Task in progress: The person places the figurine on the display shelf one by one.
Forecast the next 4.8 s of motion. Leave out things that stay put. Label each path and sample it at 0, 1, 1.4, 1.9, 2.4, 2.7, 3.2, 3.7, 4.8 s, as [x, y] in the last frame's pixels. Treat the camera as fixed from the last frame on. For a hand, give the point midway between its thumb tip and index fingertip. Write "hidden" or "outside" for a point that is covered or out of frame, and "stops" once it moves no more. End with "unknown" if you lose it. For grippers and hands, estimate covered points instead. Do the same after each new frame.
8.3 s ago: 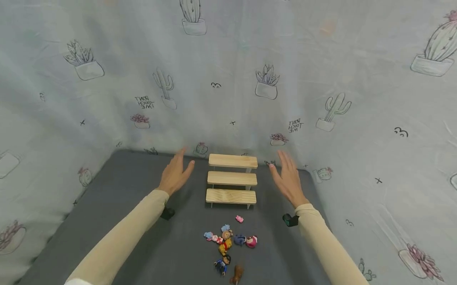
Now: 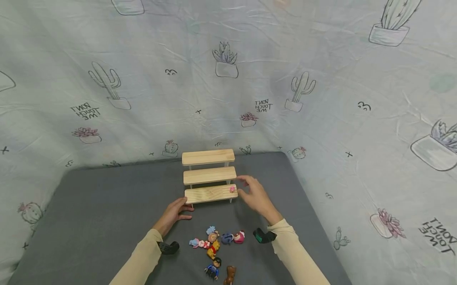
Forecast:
dark blue figurine: [227, 238] [227, 238] [227, 238] [227, 238] [224, 234] [226, 235] [230, 232] [227, 225] [231, 215]
left hand: [186, 199] [188, 208] [189, 208] [187, 203] [185, 199] [186, 202] [186, 202] [183, 199] [185, 203]
right hand: [235, 185] [240, 214] [239, 226] [226, 237] [221, 235] [224, 238] [227, 234] [224, 227] [229, 217]

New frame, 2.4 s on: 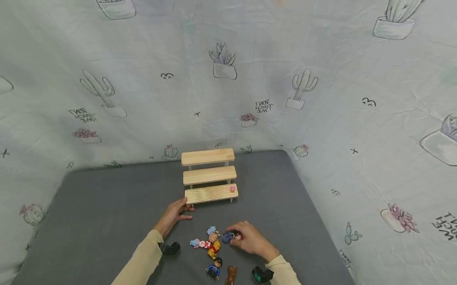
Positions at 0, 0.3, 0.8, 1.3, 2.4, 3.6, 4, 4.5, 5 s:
dark blue figurine: [228, 237] [231, 239] [235, 235] [231, 228] [236, 218] [234, 211] [234, 209] stops
right hand: [226, 240] [229, 242] [231, 238] [229, 231] [233, 220] [230, 215] [231, 212] [230, 207] [232, 205]

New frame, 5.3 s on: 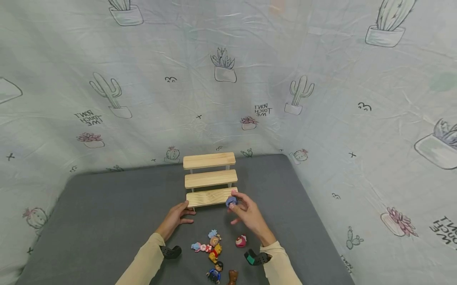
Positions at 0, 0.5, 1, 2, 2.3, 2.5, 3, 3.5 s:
dark blue figurine: [231, 202] [230, 198] [228, 188] [219, 187] [218, 189] [217, 190] [217, 191] [216, 193]
right hand: [229, 201] [226, 198] [225, 189] [214, 187] [214, 188] [213, 189] [213, 192] [212, 194]

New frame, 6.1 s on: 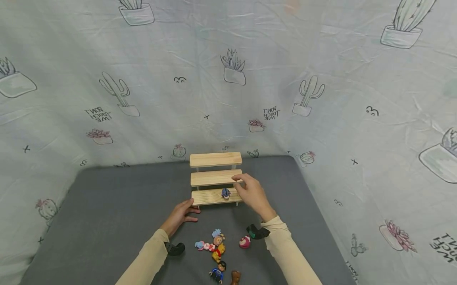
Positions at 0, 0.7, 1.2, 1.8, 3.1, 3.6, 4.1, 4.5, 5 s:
right hand: [230, 182] [233, 189] [229, 201] [219, 218] [213, 236] [213, 236] [213, 233] [217, 229] [217, 227]

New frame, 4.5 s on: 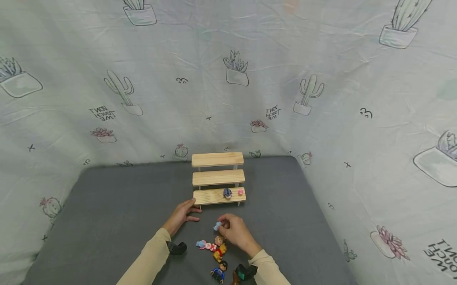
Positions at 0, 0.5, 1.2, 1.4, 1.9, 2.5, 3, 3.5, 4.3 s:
small light blue figurine: [217, 226] [216, 222] [216, 219] [215, 217] [220, 213] [220, 215] [226, 205] [229, 189] [223, 178]
right hand: [215, 227] [215, 225] [214, 221] [213, 220] [216, 213] [215, 216] [218, 205] [221, 192] [216, 179]

